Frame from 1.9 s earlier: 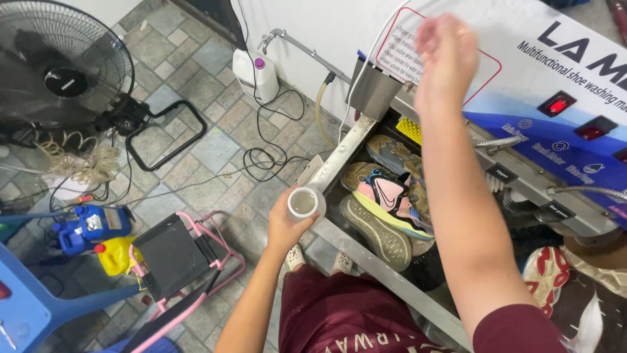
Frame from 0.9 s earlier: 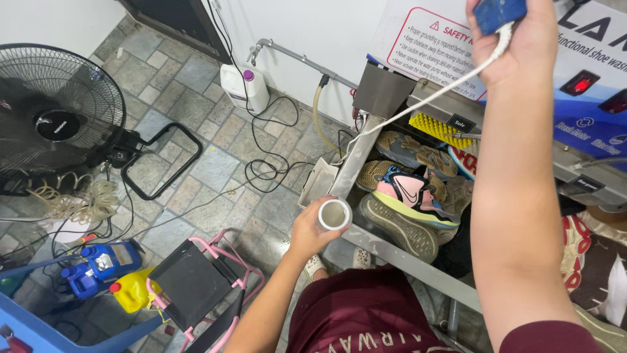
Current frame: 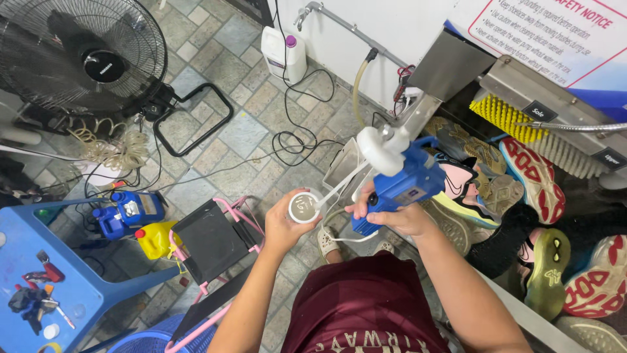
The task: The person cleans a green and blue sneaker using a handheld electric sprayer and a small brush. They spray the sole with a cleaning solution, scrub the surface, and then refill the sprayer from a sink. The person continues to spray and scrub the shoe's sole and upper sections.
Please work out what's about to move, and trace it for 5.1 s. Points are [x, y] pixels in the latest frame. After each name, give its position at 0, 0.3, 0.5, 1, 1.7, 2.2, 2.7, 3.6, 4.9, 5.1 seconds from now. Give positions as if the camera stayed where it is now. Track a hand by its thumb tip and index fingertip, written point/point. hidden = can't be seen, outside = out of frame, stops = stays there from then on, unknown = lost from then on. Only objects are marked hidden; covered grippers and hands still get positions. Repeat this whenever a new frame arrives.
white plastic sprayer bottle: [304, 207] [347, 198] [356, 194] [374, 190] [372, 188] [375, 186] [376, 184] [373, 180] [377, 183] [372, 185]
blue electric spray gun: [404, 178] [449, 213] [461, 214] [431, 187] [402, 209] [401, 213] [399, 214] [390, 212] stops
left hand: [321, 218]/[307, 192] [358, 212]/[346, 184] [373, 207]/[359, 178] [392, 202]/[374, 173] [382, 206]/[380, 174] [386, 204]/[386, 173] [388, 201]/[381, 167] [388, 193]/[377, 165] [390, 199]/[383, 169] [394, 197]/[373, 170]
right hand: [371, 218]/[364, 191] [405, 225]/[404, 213] [421, 227]/[419, 216] [411, 210]/[407, 196] [385, 220]/[389, 207] [382, 223]/[386, 212] [380, 225]/[385, 212] [379, 224]/[381, 214] stops

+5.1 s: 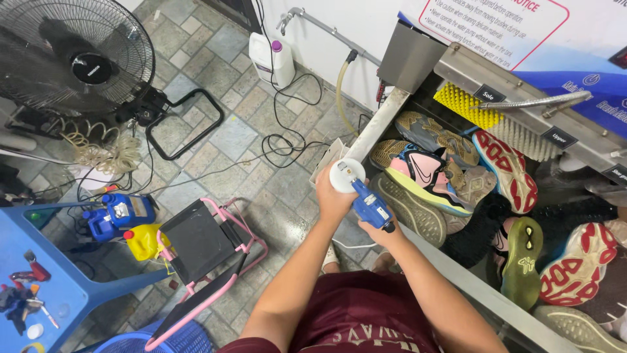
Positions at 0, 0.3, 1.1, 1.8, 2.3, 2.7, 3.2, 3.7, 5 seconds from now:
white plastic sprayer bottle: [345, 177] [344, 178] [343, 174] [343, 176] [392, 219] [471, 263] [460, 252] [445, 236] [438, 236]
blue electric spray gun: [370, 206] [369, 205] [364, 204] [365, 208] [431, 250] [515, 308] [507, 272] [481, 234] [474, 244]
pink and blue sneaker with green sole: [426, 178] [426, 178] [426, 178] [426, 178] [426, 178] [437, 183] [401, 177] [371, 175] [356, 184]
left hand: [366, 188]/[345, 163] [360, 190]/[350, 165] [355, 189]/[353, 165] [361, 191]/[352, 164] [365, 174]/[373, 151] [411, 190]/[446, 153] [388, 209]/[386, 163] [358, 194]/[360, 157] [343, 159]/[329, 157]
right hand: [359, 221]/[362, 212] [357, 221]/[361, 209] [354, 219]/[354, 210] [356, 218]/[357, 206] [415, 252]/[418, 231] [488, 311]/[497, 284] [491, 289]/[488, 276] [467, 262]/[466, 249] [459, 267]/[457, 258]

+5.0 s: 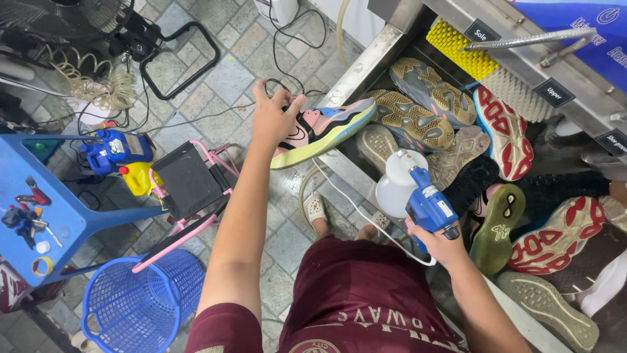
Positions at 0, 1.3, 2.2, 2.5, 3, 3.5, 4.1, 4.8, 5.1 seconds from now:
white plastic sprayer bottle: [396, 193] [394, 196] [387, 195] [393, 194] [389, 190] [386, 194] [375, 190] [372, 185] [361, 191]
blue electric spray gun: [430, 204] [425, 199] [413, 199] [423, 199] [417, 195] [415, 204] [401, 199] [396, 192] [387, 194]
pink and blue sneaker with green sole: [318, 131] [324, 120] [322, 116] [321, 115] stops
left hand: [302, 99]/[290, 97] [318, 133]/[310, 95] [315, 131]/[305, 94] [311, 129]/[304, 93] stops
right hand: [411, 225]/[411, 217] [405, 221]/[409, 217] [397, 222]/[401, 218] [403, 221]/[406, 218] [399, 217]/[402, 212] [396, 223]/[399, 215] [389, 219]/[390, 207] [383, 214]/[386, 211] [376, 218]/[378, 215]

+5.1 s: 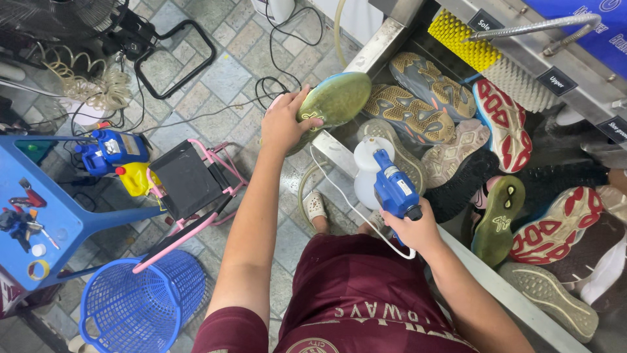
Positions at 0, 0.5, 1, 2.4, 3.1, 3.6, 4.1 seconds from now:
left hand: [322, 126]/[308, 87] [318, 128]/[308, 87] [319, 126]/[305, 85] [310, 121]/[299, 86] stops

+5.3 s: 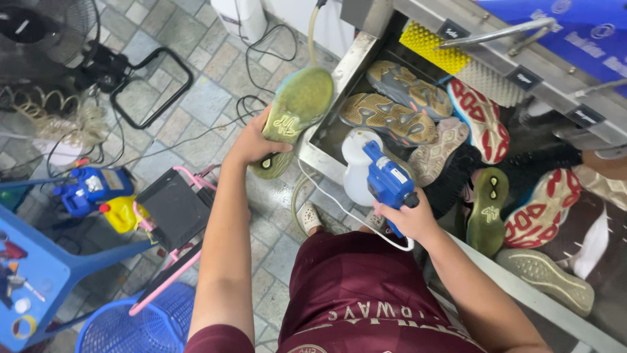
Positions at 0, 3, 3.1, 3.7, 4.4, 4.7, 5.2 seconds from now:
pink and blue sneaker with green sole: [294, 115] [307, 125] [307, 126] [306, 133] stops
pink and white toothbrush: hidden hidden hidden [343, 140] [342, 136] [340, 134] [337, 116]
left hand: [288, 150]/[280, 101] [303, 152]/[303, 94] [303, 153]/[303, 95] [320, 160]/[296, 103] [318, 159]/[287, 106] stops

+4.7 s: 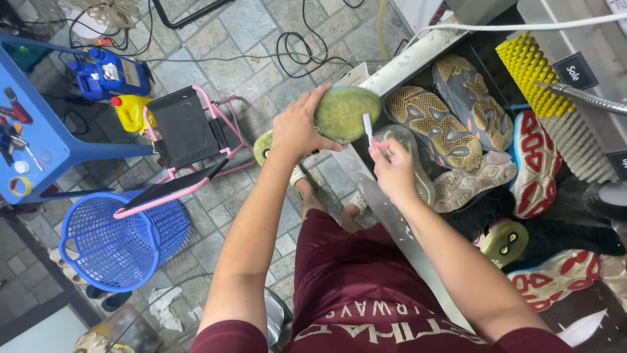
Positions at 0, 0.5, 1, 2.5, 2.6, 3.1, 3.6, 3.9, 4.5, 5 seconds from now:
pink and blue sneaker with green sole: [331, 119] [331, 120] [332, 116] [332, 116] [335, 117] [337, 118] [340, 119] [341, 118] [342, 127] [345, 124]
pink and white toothbrush: [370, 133] [376, 113] [359, 131] [361, 134] [370, 109] [368, 124] [358, 138] [356, 139] [358, 144] [363, 145]
left hand: [338, 153]/[328, 84] [339, 154]/[326, 85] [341, 152]/[322, 82] [344, 152]/[322, 82] [345, 153]/[324, 84] [346, 154]/[326, 83] [349, 154]/[319, 87] [350, 151]/[318, 87] [347, 159]/[328, 94] [345, 158]/[323, 97]
right hand: [373, 143]/[373, 145] [373, 126]/[374, 129] [360, 138]/[362, 141] [364, 136]/[366, 138] [369, 124]/[371, 126] [369, 133]/[370, 137] [362, 141]/[365, 146] [358, 143]/[359, 146] [357, 151]/[357, 151] [363, 146]/[362, 141]

